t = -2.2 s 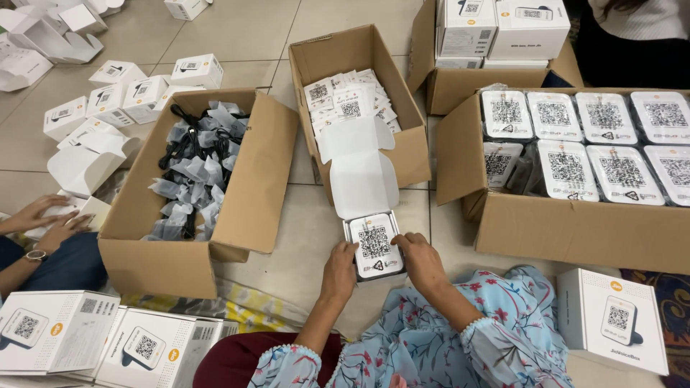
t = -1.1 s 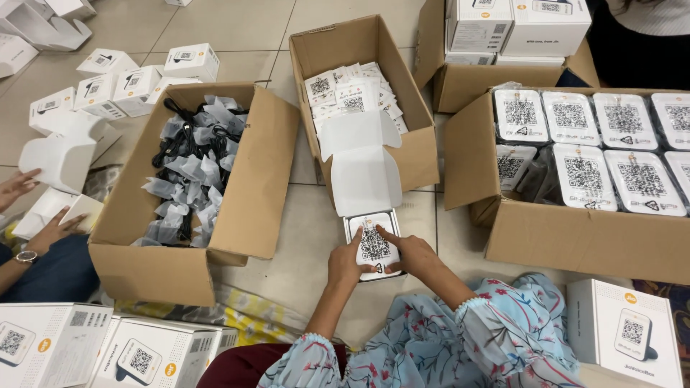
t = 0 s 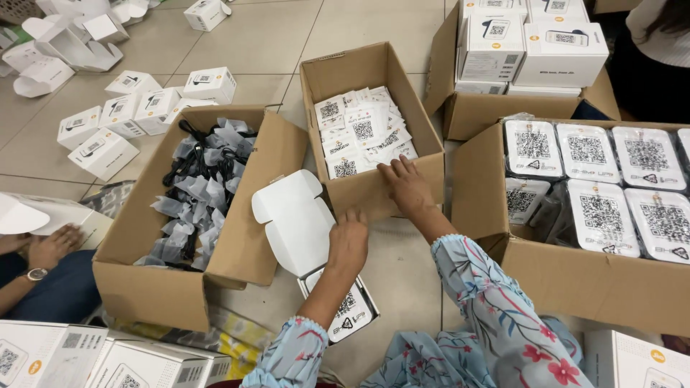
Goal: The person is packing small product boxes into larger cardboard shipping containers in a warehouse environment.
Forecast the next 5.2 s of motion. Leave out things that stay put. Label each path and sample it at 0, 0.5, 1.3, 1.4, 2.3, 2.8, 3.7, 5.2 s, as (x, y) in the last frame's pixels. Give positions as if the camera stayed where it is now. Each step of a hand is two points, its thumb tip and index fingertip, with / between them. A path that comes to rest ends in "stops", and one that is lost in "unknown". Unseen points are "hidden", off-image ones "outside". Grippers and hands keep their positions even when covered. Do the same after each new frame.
white product box: (339, 304) (339, 304) (339, 304) (339, 304) (339, 304) (326, 291) (333, 282) (346, 281)
cardboard carton of QR cards: (369, 129) (386, 153) (389, 159) stops
left hand: (355, 235)/(358, 220) (350, 210)/(351, 198) (376, 214)/(365, 192) (375, 212)/(369, 200) (310, 258)/(303, 250) (269, 244)/(257, 250) (282, 244)/(299, 240) (314, 253)/(316, 245)
right hand: (390, 192)/(381, 164) (417, 198)/(430, 194) (397, 221)/(400, 218) (399, 212)/(401, 208) (361, 274)/(360, 253) (339, 294)/(329, 269) (328, 298)/(323, 272) (371, 293)/(371, 267)

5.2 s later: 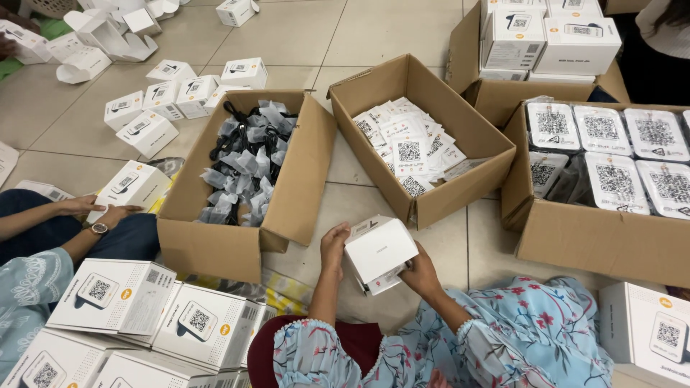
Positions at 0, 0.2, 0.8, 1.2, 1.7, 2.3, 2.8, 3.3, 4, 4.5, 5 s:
white product box: (379, 253) (383, 256) (379, 273) (376, 271) (379, 249) (383, 245) (385, 237) (385, 243) (449, 277) outside outside
left hand: (347, 230)/(348, 224) (352, 233)/(349, 226) (356, 254)/(329, 236) (355, 256)/(342, 265) (340, 235)/(351, 229) (349, 234)/(352, 228) (363, 240)/(364, 234) (367, 254)/(343, 237) (391, 261)/(373, 252) (664, 306)/(635, 278) (651, 308)/(633, 309)
right hand: (401, 267)/(401, 243) (400, 260)/(404, 243) (426, 275)/(423, 264) (389, 270)/(399, 255) (402, 218)/(405, 218) (408, 213)/(404, 214) (403, 217)/(404, 225) (398, 237)/(407, 218) (443, 258)/(447, 245) outside outside

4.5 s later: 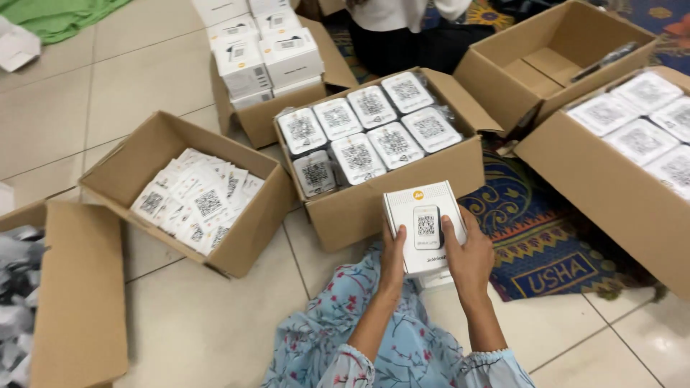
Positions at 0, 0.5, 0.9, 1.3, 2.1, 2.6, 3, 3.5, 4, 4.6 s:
white product box: (425, 226) (447, 200) (438, 188) (439, 205) (374, 240) stops
white product box: outside outside outside outside outside outside outside (137, 331) (170, 335) (180, 324)
left hand: (403, 229)/(391, 214) (413, 228)/(416, 231) (414, 211)/(409, 216) (412, 218)/(409, 226) (56, 377)/(34, 376) outside outside (158, 306)/(177, 295) (198, 303)/(228, 292) (230, 302)/(208, 297)
right hand: (442, 220)/(456, 208) (436, 214)/(457, 190) (434, 197)/(447, 174) (436, 207)/(449, 183) (117, 351)/(127, 328) outside outside (222, 270)/(236, 270) (254, 325)/(210, 293) (248, 333)/(233, 268)

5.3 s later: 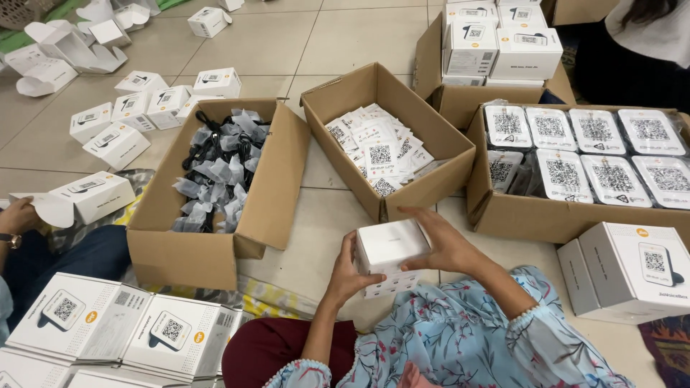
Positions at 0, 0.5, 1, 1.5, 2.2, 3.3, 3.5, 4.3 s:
white product box: (392, 254) (400, 265) (399, 277) (390, 277) (388, 271) (354, 250) stops
left hand: (385, 278)/(361, 230) (379, 284)/(371, 236) (384, 264)/(373, 254) (371, 285)/(360, 275) (362, 285)/(358, 285) (348, 267)/(329, 246) (347, 261)/(340, 241) (459, 222)/(456, 207)
right hand: (405, 267)/(406, 205) (413, 267)/(397, 239) (406, 243)/(404, 232) (395, 234)/(393, 221) (392, 281)/(387, 271) (361, 254)/(358, 251) (363, 256)/(360, 254) (493, 184)/(499, 178)

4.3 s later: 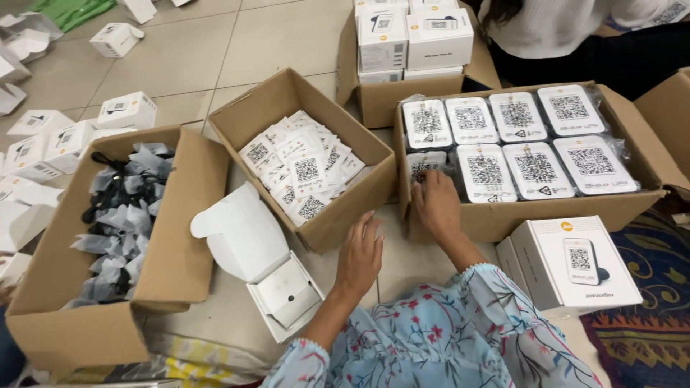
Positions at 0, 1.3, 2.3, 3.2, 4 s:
wrapped QR speaker device: (427, 124) (429, 115) (350, 257) (306, 310) (292, 283)
left hand: (381, 237)/(377, 221) (422, 139)/(432, 125) (341, 298)/(350, 275) (278, 287)/(285, 282) (294, 308)/(293, 277)
right hand: (416, 188)/(422, 179) (412, 189)/(416, 190) (355, 240)/(353, 225) (309, 280)/(310, 286) (305, 253)/(296, 268)

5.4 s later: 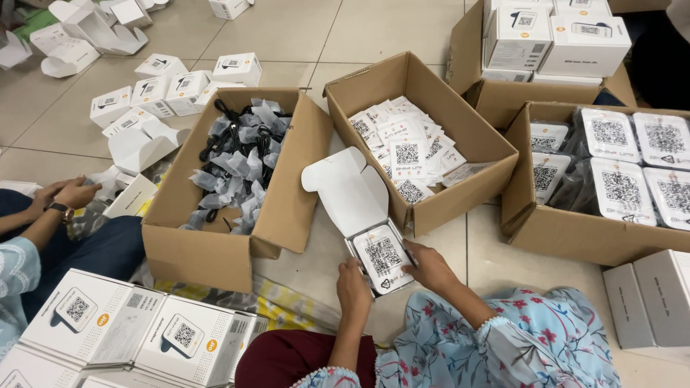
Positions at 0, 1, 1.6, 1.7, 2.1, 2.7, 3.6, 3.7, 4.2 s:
white product box: (382, 262) (376, 262) (376, 260) (375, 259) (376, 257) (369, 254) stops
wrapped QR speaker device: (383, 258) (378, 259) (377, 258) (376, 257) (377, 255) (360, 251) stops
left hand: (359, 271)/(357, 261) (358, 276)/(349, 260) (372, 282)/(339, 255) (372, 297)/(339, 256) (378, 283)/(352, 261) (401, 178)/(395, 165) (409, 182)/(401, 176) (412, 179)/(400, 177) (420, 159)/(404, 166)
right hand: (404, 269)/(404, 238) (411, 286)/(398, 256) (412, 282)/(394, 259) (404, 284)/(391, 260) (403, 276)/(390, 254) (407, 206)/(414, 201) (409, 196)/(412, 196) (410, 203)/(414, 201) (413, 202)/(416, 201)

